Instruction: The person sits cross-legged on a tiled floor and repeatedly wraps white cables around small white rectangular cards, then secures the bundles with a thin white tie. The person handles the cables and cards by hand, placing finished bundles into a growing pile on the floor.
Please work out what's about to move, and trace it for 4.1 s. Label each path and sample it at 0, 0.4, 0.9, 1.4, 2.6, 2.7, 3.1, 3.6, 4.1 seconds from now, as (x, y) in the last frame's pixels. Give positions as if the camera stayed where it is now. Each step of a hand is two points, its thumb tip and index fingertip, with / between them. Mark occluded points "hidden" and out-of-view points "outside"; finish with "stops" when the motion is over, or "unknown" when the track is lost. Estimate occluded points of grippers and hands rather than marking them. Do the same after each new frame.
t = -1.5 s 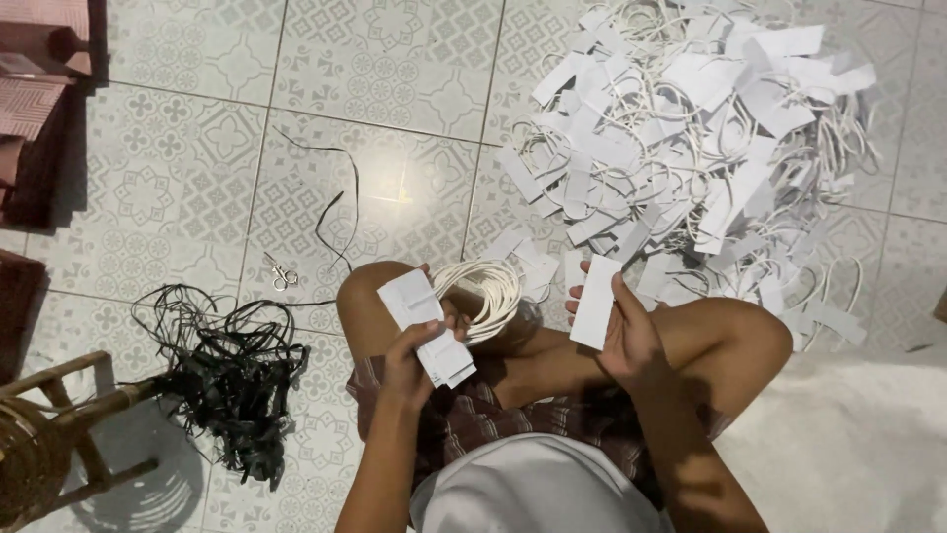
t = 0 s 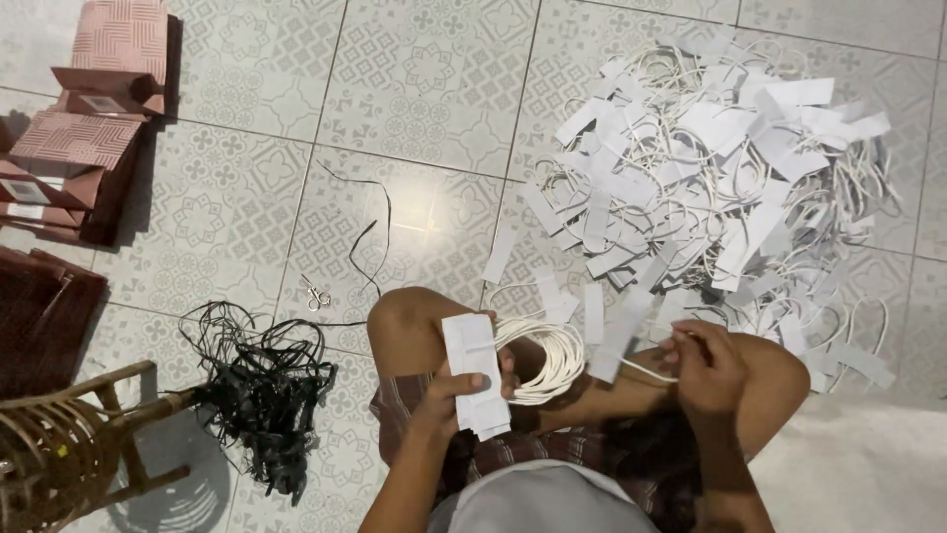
bundle of white cards with cord loops: (496, 370) (558, 391) (574, 422) (590, 460) (542, 396) (547, 393) (569, 411) (548, 377) (592, 414)
white card with cord loop: (620, 335) (578, 408) hidden hidden hidden hidden hidden hidden hidden
left hand: (487, 383)/(499, 323) (557, 398)/(573, 355) (584, 472)/(589, 395) outside/(599, 412) (551, 409)/(529, 354) (553, 408)/(552, 398) (566, 424)/(562, 417) (540, 354)/(550, 368) (591, 397)/(599, 421)
right hand: (675, 332)/(671, 328) (644, 380)/(638, 372) (626, 428)/(635, 405) (580, 516)/(600, 449) (583, 449)/(597, 442) (579, 455)/(568, 431) (567, 463)/(565, 466) (665, 500)/(648, 453) (629, 515)/(612, 432)

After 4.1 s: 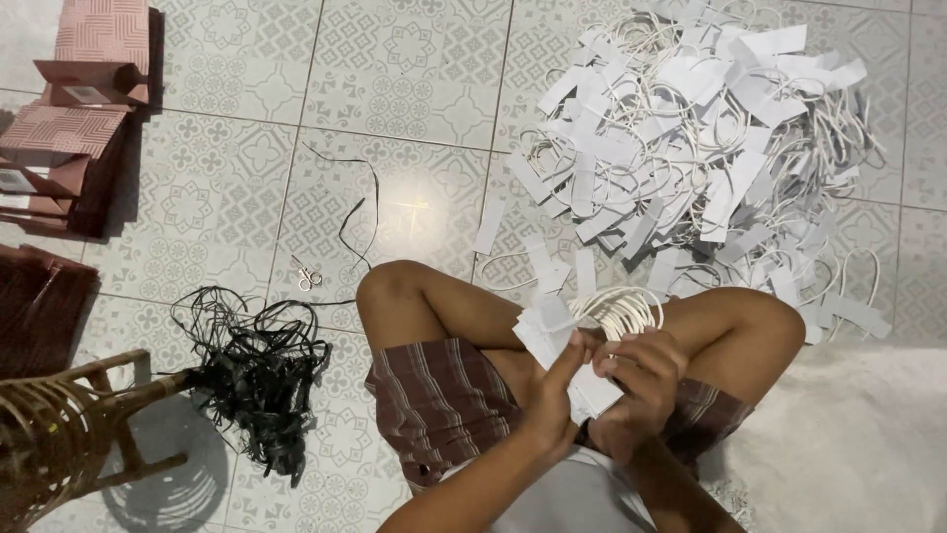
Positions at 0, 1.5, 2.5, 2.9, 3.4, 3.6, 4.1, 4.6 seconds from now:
bundle of white cards with cord loops: (580, 346) (454, 315) (477, 299) (543, 336) (551, 350) (562, 353) (553, 346) (560, 335)
white card with cord loop: (539, 258) (539, 258) (608, 299) (565, 365) hidden hidden hidden hidden
left hand: (579, 334)/(588, 357) (454, 306)/(455, 300) (471, 311)/(484, 300) (563, 379)/(534, 307) (558, 383)/(542, 303) (568, 398)/(557, 310) (587, 416)/(556, 313) (580, 386)/(556, 310)
right hand: (619, 431)/(601, 361) (570, 281)/(565, 276) (669, 290)/(672, 293) (610, 343)/(605, 336) (581, 384)/(609, 340) (562, 385)/(579, 331) (564, 373)/(575, 324) (552, 383)/(555, 344)

